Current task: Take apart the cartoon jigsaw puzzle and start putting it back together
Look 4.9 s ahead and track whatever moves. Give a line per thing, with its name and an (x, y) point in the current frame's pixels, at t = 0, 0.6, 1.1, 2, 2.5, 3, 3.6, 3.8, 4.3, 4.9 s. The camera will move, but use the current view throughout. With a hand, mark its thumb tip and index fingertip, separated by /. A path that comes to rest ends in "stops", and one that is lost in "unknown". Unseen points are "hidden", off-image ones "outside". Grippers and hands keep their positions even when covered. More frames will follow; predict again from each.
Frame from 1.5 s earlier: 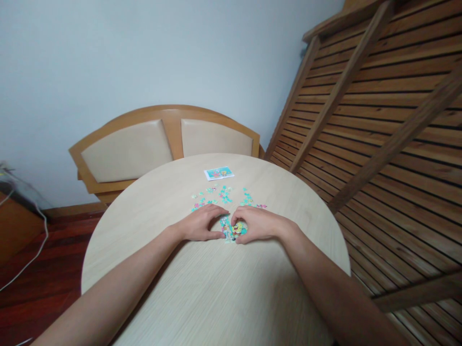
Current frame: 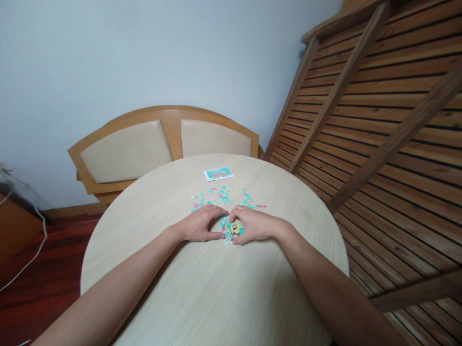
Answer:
right hand: (236, 244)/(230, 225) (236, 243)/(230, 224) (235, 243)/(230, 227) (236, 228)/(231, 227) (235, 227)/(233, 227) (234, 225)/(232, 226) (234, 225)/(227, 227) (232, 227)/(225, 227) (233, 225)/(231, 227) (233, 236)/(232, 230)

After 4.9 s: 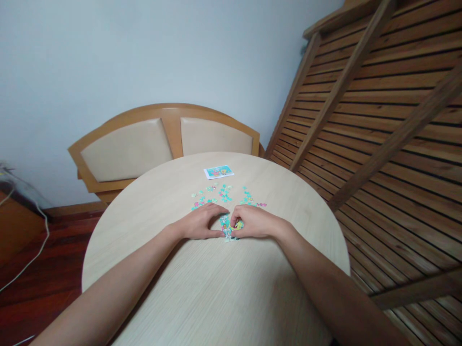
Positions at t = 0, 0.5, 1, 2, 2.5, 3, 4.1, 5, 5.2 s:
left hand: (226, 237)/(231, 216) (225, 237)/(231, 225) (226, 237)/(232, 226) unknown
right hand: (233, 234)/(232, 229) (234, 235)/(232, 229) (234, 236)/(233, 230) (233, 233)/(230, 228) (232, 233)/(229, 228) (232, 234)/(229, 230) (240, 241)/(235, 234) stops

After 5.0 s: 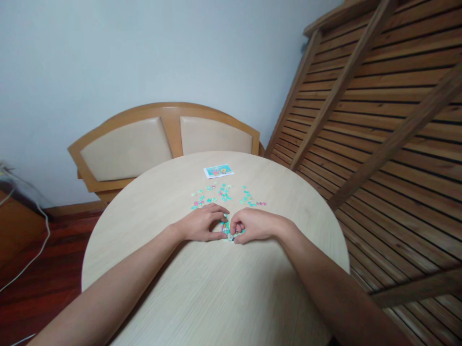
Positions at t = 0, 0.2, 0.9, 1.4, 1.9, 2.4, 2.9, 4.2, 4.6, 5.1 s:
right hand: (239, 242)/(233, 237) (238, 242)/(233, 236) (237, 240)/(233, 235) (235, 240)/(230, 237) (244, 232)/(237, 227) (242, 231)/(233, 223) (237, 230)/(233, 220) (238, 224)/(238, 214) stops

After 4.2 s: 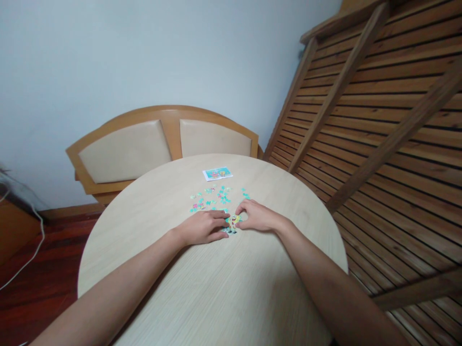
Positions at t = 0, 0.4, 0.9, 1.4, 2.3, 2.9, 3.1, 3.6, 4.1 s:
partly assembled cartoon jigsaw section: (232, 223) (233, 224) (232, 223) (232, 223) (234, 225) (238, 230) stops
left hand: (227, 237)/(230, 230) (227, 237)/(230, 230) (226, 237)/(229, 230) (226, 237)/(232, 229) (228, 236)/(238, 226) (236, 249)/(246, 232) (238, 254)/(249, 234) (231, 241)/(238, 227) (223, 217)/(224, 216)
right hand: (237, 226)/(237, 217) (239, 226)/(237, 216) (238, 227)/(235, 218) (237, 227)/(234, 219) (240, 222)/(236, 223) (251, 205)/(248, 201) (253, 202)/(249, 199) (252, 202)/(251, 200) (235, 217)/(234, 214)

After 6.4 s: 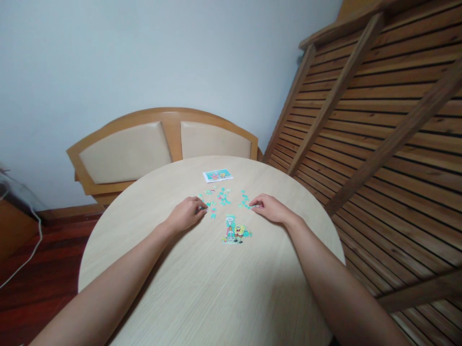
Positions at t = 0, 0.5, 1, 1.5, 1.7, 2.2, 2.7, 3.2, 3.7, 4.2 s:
small turquoise jigsaw piece: (214, 216) (214, 216) (215, 216) (216, 217) (218, 218) (216, 222) (218, 222) (218, 225) (219, 226) (224, 231)
left hand: (206, 210)/(207, 210) (214, 214)/(213, 213) (216, 216)/(217, 216) (217, 216)/(221, 216) (218, 217)/(222, 218) (218, 222)/(222, 220) (216, 222)/(218, 221) (217, 221)/(218, 223) (218, 225)/(219, 225) (221, 228)/(221, 229)
right hand: (253, 208)/(250, 207) (241, 213)/(238, 211) (230, 222)/(227, 218) stops

